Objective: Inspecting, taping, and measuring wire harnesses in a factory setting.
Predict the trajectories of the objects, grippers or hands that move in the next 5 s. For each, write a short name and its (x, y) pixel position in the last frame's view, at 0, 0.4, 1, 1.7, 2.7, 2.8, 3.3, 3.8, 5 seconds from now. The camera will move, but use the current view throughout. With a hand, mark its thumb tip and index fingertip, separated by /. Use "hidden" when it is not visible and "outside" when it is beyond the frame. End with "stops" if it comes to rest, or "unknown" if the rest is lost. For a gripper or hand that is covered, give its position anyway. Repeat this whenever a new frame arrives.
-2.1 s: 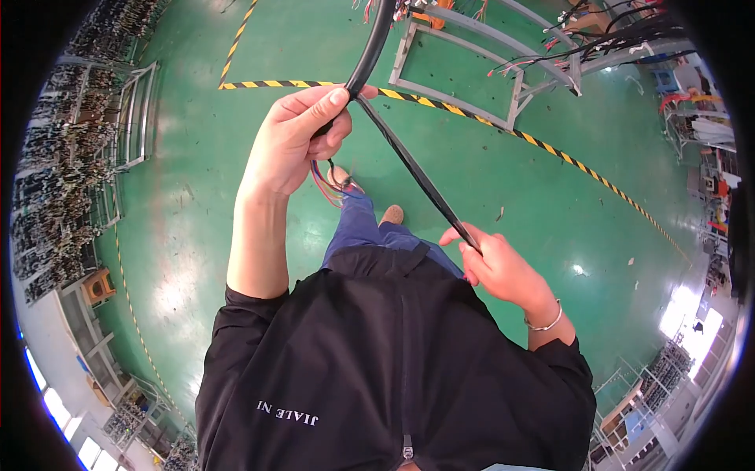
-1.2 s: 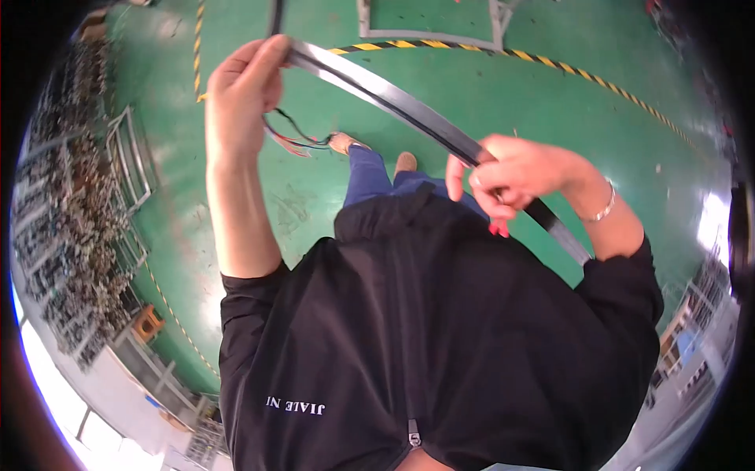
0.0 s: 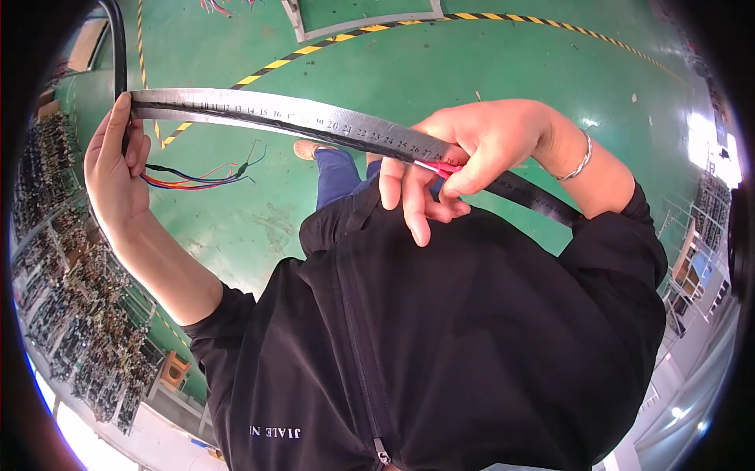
steel ruler: (377, 133) (378, 136) (389, 92) (349, 192) (315, 280) (318, 284) (304, 296) (308, 296) (317, 333)
black wire harness with colored leads: (121, 94) (119, 93) (171, 92) (235, 134) (170, 198) (166, 205) (155, 236) (155, 241) (141, 325)
left hand: (120, 104)/(135, 104) (117, 103)/(133, 102) (169, 107)/(183, 89) (228, 143)/(255, 134) (179, 226)/(187, 205) (175, 233)/(181, 210) (162, 272)/(171, 247) (162, 275)/(169, 251) (138, 261)/(155, 245)
right hand: (457, 196)/(397, 201) (458, 198)/(388, 200) (412, 115)/(405, 135) (368, 243)/(366, 219) (307, 307)/(308, 299) (309, 319)/(315, 315) (305, 339)/(312, 342) (309, 341)/(327, 355) (313, 362)/(321, 364)

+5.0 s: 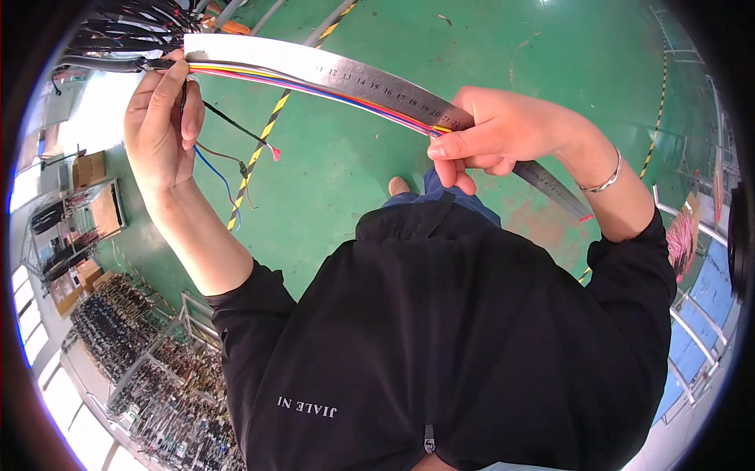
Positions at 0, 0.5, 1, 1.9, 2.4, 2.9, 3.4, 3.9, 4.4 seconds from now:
steel ruler: (407, 97) (414, 91) (418, 92) (422, 94) (461, 86) (424, 11) outside outside outside
black wire harness with colored leads: (163, 65) (157, 59) (153, 59) (154, 64) (193, 75) hidden hidden hidden hidden
left hand: (174, 67)/(192, 52) (170, 57)/(188, 52) (166, 55)/(183, 59) (169, 59)/(187, 54) (217, 83)/(228, 85) unknown
right hand: (433, 151)/(455, 179) (438, 149)/(462, 179) (449, 160)/(437, 174) (485, 132)/(434, 178) (449, 98)/(448, 112) (442, 28)/(443, 40) outside outside outside

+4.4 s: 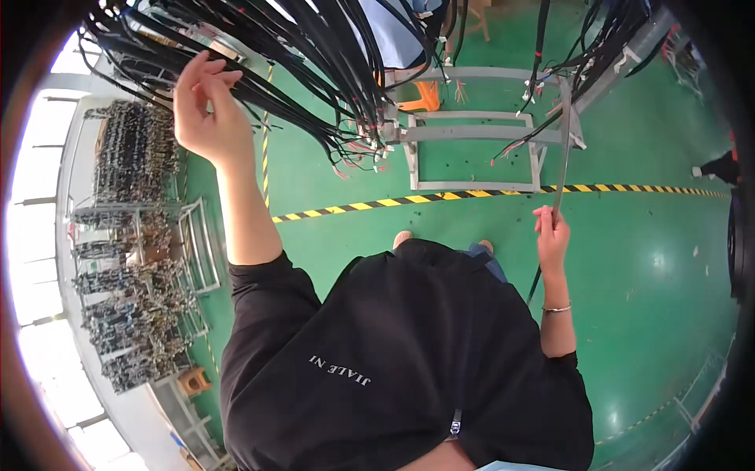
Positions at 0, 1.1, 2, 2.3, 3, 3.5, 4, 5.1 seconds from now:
steel ruler: (559, 194) (545, 261) (524, 175) (518, 172) (519, 165) (531, 168) (523, 161) hidden
bundle of black wire harnesses: (254, 77) (261, 21) (255, 48) (250, 39) (262, 28) (238, 29) (233, 30) (231, 41)
left hand: (207, 70)/(203, 53) (346, 12)/(311, 30) (300, 57)/(281, 38) (296, 46)/(286, 42) (326, 49)/(315, 42) (299, 45)/(264, 20) (298, 53)/(286, 36) (281, 63)/(270, 44)
right hand: (547, 208)/(536, 217) (531, 202)/(525, 213) (524, 197)/(520, 209) (520, 196)/(515, 208) (519, 196)/(516, 208) (527, 191)/(523, 204) (522, 190)/(518, 202) (309, 13)/outside

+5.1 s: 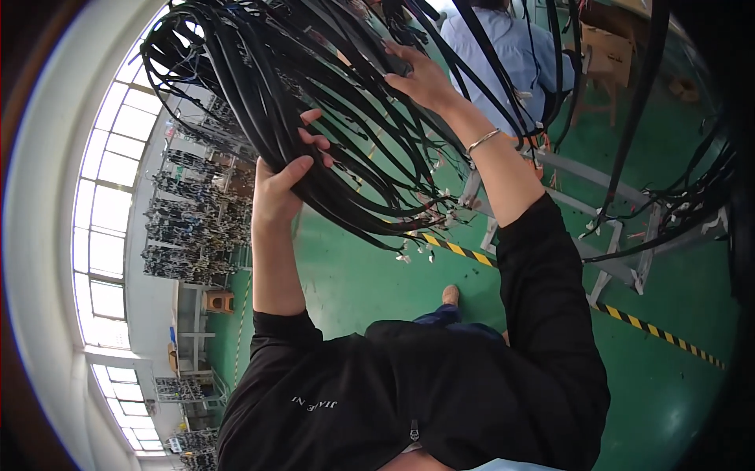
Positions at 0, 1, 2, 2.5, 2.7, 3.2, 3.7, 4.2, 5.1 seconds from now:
steel ruler: hidden (324, 247) (472, 191) (474, 189) (474, 188) (406, 157) (458, 75) (469, 86) (477, 51)
bundle of black wire harnesses: (274, 130) (285, 163) (209, 178) (224, 179) (233, 178) (191, 326) (236, 179) (228, 197) (263, 192)
bundle of black harnesses with bare leads: (366, 118) (366, 118) (366, 118) (366, 118) (366, 118) (366, 118) (366, 118) (366, 118) (314, 149)
left hand: (308, 161)/(307, 136) (276, 179)/(280, 149) (222, 183)/(225, 160) (234, 173)/(236, 150) (223, 170)/(236, 139) (338, 89)/(346, 86) (351, 154)/(353, 138) (422, 159)/(441, 142) (349, 197)/(347, 192)
right hand: (386, 76)/(385, 41) (343, 255)/(335, 206) (464, 229)/(466, 225) (439, 260)/(437, 258) (470, 214)/(461, 205) (351, 224)/(359, 182) (410, 170)/(414, 144) (407, 178)/(416, 160) (443, 161)/(454, 137)

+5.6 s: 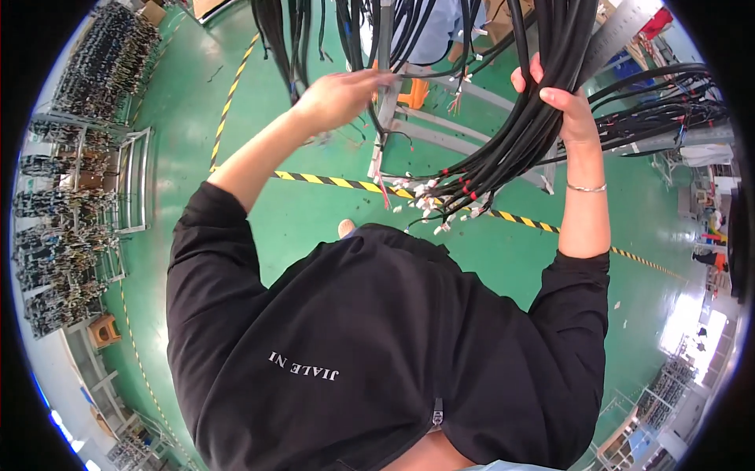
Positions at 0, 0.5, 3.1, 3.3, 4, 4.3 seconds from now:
steel ruler: (604, 47) (621, 72) (689, 292) (677, 326) hidden hidden
bundle of black wire harnesses: (557, 71) (612, 16) (463, 24) stops
left hand: (353, 96)/(375, 72) (359, 171)/(366, 171) unknown
right hand: (546, 95)/(539, 75) (541, 120)/(541, 100) (659, 268)/(654, 256) (648, 313)/(624, 320) unknown

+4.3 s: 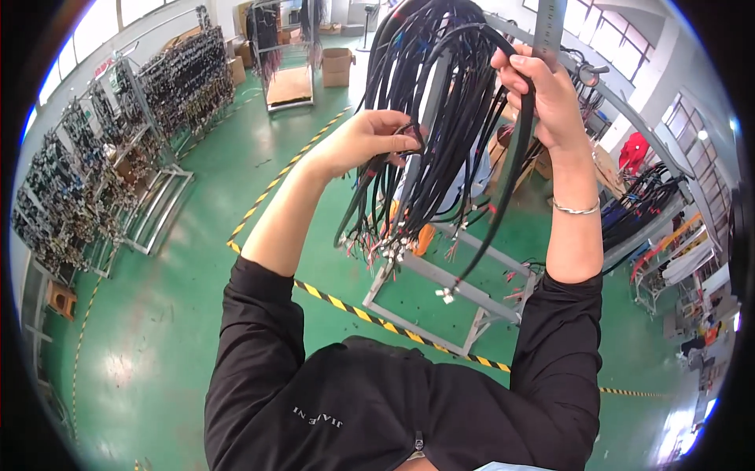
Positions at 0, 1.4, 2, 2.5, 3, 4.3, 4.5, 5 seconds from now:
steel ruler: (544, 59) (512, 135) (462, 221) (434, 279) (416, 345) (407, 370) (400, 378) (401, 389)
black wire harness with white connectors: (495, 41) (486, 30) (459, 212) (426, 264) (404, 323) (386, 351) (374, 370) (371, 397)
left hand: (413, 140)/(420, 135) (385, 84)/(382, 72) (335, 243)/(338, 240) (285, 252)/(283, 245) (296, 328)/(300, 326) (339, 370)/(345, 363) (349, 392)/(361, 386) (355, 412)/(364, 407)
right hand: (513, 58)/(494, 64) (477, 149)/(479, 152) (432, 226)/(434, 224) (408, 284)/(410, 283) (394, 349)/(388, 340) (378, 376)/(376, 372) (374, 374)/(369, 372) (383, 386)/(370, 378)

